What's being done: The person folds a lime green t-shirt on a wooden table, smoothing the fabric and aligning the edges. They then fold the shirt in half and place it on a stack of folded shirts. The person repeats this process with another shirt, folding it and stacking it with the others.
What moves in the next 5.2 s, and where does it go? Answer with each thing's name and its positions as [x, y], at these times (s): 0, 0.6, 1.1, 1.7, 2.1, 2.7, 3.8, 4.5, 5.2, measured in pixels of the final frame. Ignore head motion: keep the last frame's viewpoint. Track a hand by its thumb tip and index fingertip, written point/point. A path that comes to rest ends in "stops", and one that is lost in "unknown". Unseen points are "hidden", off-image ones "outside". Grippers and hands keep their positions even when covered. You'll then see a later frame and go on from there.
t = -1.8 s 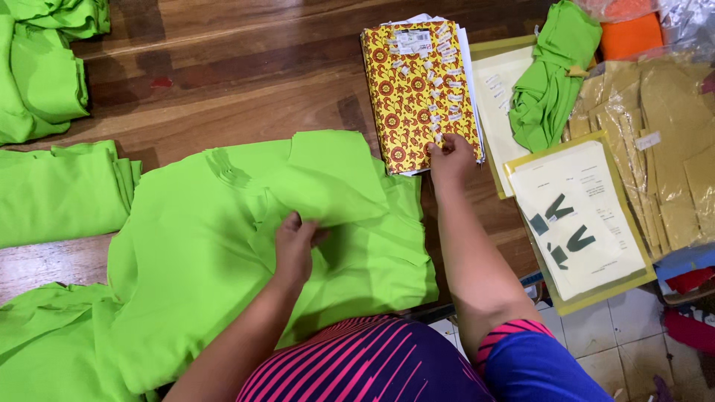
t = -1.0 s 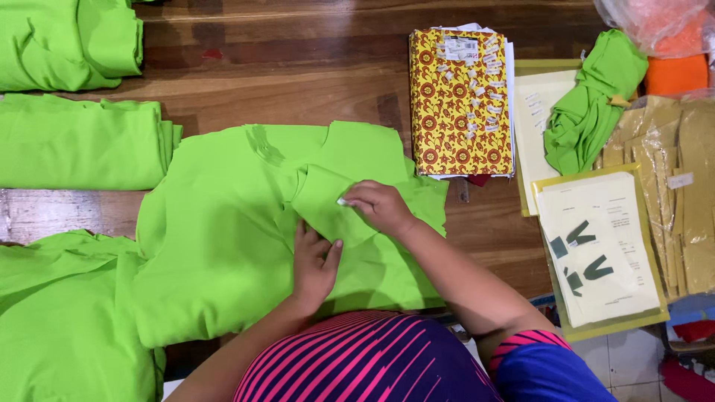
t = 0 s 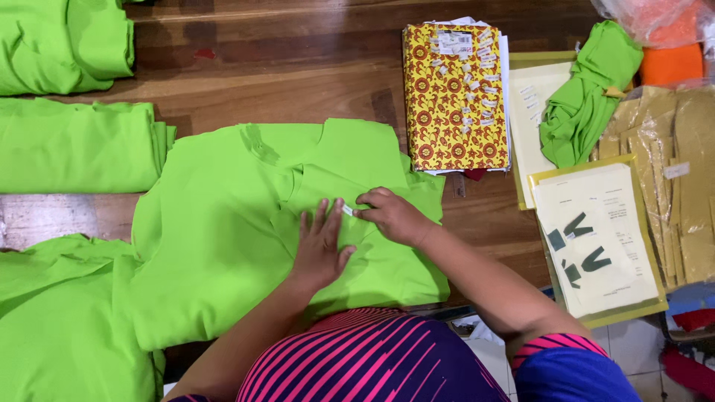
left hand: [353, 246]/[338, 206] [351, 243]/[336, 208] [356, 188]/[352, 145] [333, 141]/[324, 101] [343, 154]/[348, 152] [325, 160]/[334, 147] [350, 167]/[342, 164] [339, 167]/[342, 168] [336, 167]/[340, 168]
right hand: [369, 217]/[355, 217] [372, 163]/[379, 145] [360, 187]/[358, 182] [465, 136]/[465, 137] [374, 158]/[374, 162] [340, 178]/[345, 173] [367, 180]/[358, 161] [359, 168]/[349, 159] [385, 146]/[383, 133]

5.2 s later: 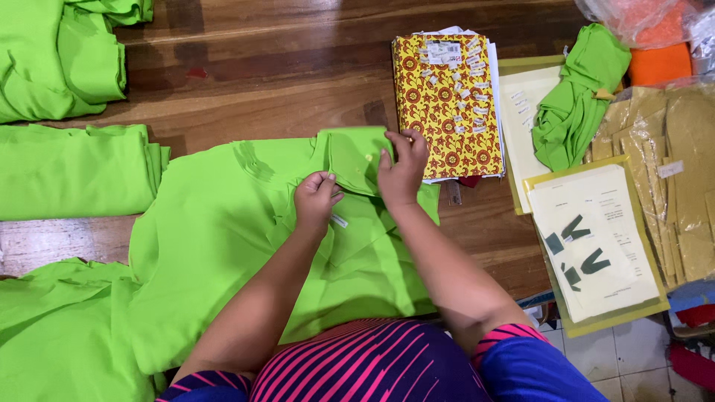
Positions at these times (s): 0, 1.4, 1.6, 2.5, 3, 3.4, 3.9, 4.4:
small white sticker label: hidden hidden [476, 133] [327, 217] stops
left hand: [333, 181]/[337, 181] [321, 235]/[312, 229] [313, 235]/[304, 239] [302, 226]/[317, 222] [300, 227]/[312, 222] [300, 228]/[312, 228] [304, 220]/[288, 207] [339, 189]/[330, 156]
right hand: [381, 159]/[378, 147] [450, 137]/[456, 137] [462, 133]/[462, 132] [350, 223]/[333, 225] [331, 234]/[318, 214] [452, 129]/[462, 123] [446, 130]/[443, 130] [370, 168]/[370, 171]

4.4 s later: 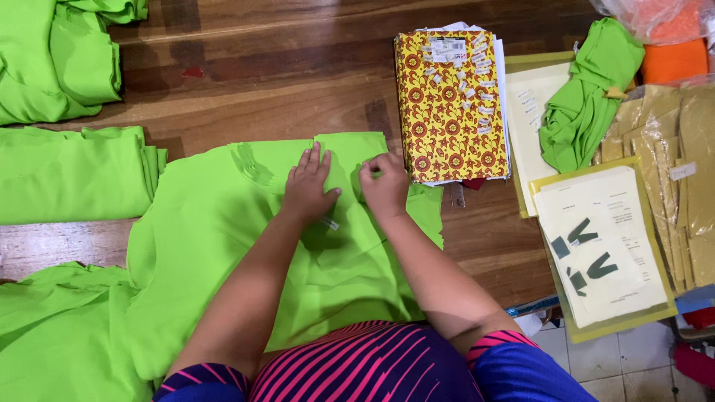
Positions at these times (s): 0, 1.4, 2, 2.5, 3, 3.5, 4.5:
small white sticker label: hidden [462, 151] [440, 162] [411, 148] [415, 146] [409, 168] hidden
left hand: [338, 191]/[329, 156] [323, 235]/[328, 218] [349, 270]/[351, 242] [338, 165]/[330, 146] [350, 195]/[341, 188] [352, 199]/[340, 197] [351, 185]/[354, 179]
right hand: [370, 170]/[369, 173] [468, 156]/[461, 154] [451, 170]/[431, 170] [427, 157]/[383, 169] [427, 158]/[373, 176] [421, 172]/[367, 185] [384, 187]/[361, 194]

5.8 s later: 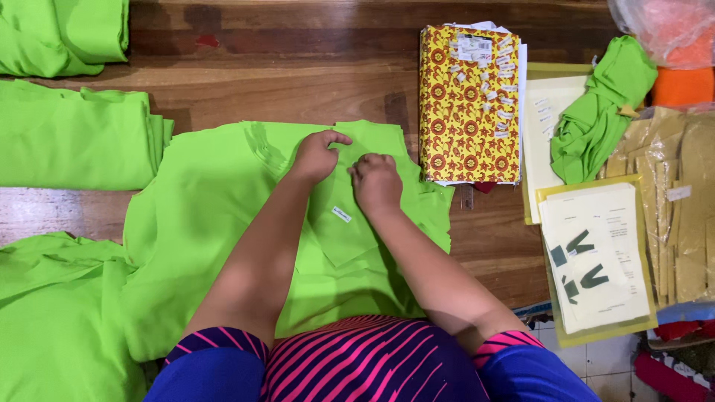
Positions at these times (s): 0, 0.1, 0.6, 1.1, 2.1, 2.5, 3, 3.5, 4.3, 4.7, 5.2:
small white sticker label: hidden hidden hidden hidden [466, 133] [436, 175] [374, 204] [349, 217] [348, 215] stops
left hand: [335, 154]/[350, 145] [334, 153]/[349, 143] [334, 158]/[347, 149] [334, 158]/[348, 148] [356, 148]/[344, 120] [346, 205]/[355, 206] [322, 239]/[333, 241] [328, 243]/[331, 246] [324, 246]/[326, 250] [327, 246]/[327, 251] [330, 245]/[331, 244]
right hand: [352, 174]/[355, 171] [349, 181]/[350, 170] [467, 158]/[465, 151] [480, 118]/[488, 113] [474, 148]/[470, 145] [439, 181]/[439, 181] [387, 209]/[381, 207] [359, 222]/[358, 219] [355, 225]/[357, 234] [358, 218]/[356, 218] [355, 223]/[352, 221]

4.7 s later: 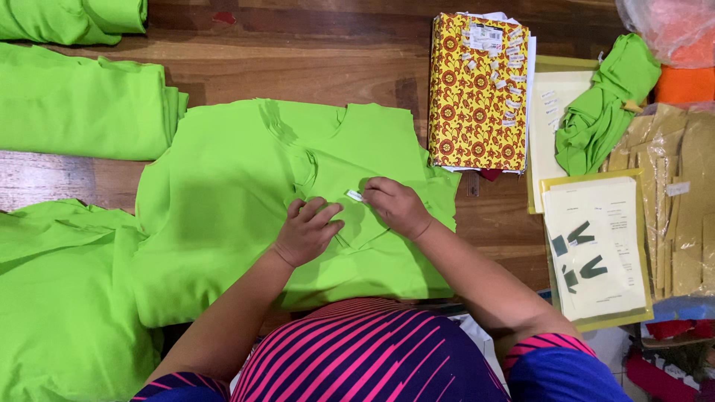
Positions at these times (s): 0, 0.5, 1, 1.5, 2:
small white sticker label: hidden hidden hidden [494, 82] [415, 128]
right hand: [366, 201]/[364, 201] [362, 206]/[359, 204] [470, 131]/[469, 127] [499, 92]/[497, 93] [417, 132]/[416, 133]

